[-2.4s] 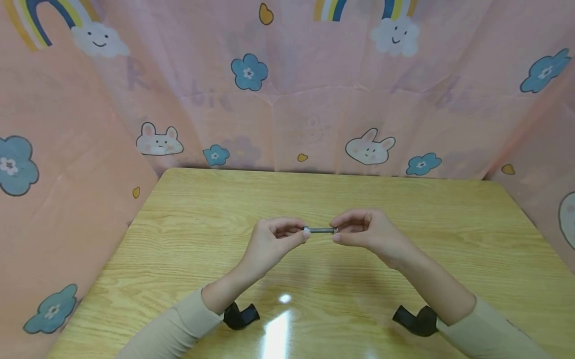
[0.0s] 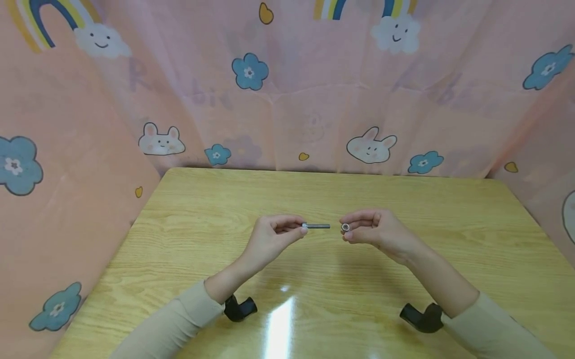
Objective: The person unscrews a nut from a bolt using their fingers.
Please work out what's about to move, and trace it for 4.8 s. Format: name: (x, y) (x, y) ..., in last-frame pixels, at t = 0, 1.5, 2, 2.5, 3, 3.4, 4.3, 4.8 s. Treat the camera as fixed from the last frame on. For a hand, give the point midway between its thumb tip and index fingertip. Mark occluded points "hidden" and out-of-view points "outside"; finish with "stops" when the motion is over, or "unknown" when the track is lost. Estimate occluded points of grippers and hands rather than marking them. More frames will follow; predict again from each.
silver metal bolt: (316, 226) (316, 233) (317, 235) (318, 237) (318, 240) (317, 242) (317, 247) (317, 248)
silver hex nut: (345, 227) (344, 233) (342, 236) (341, 237) (342, 238) (343, 242) (340, 246) (340, 247)
left hand: (315, 227) (317, 232) (319, 233) (320, 235) (320, 238) (320, 240) (319, 245) (319, 247)
right hand: (349, 229) (349, 234) (347, 236) (346, 238) (348, 238) (349, 242) (346, 247) (346, 249)

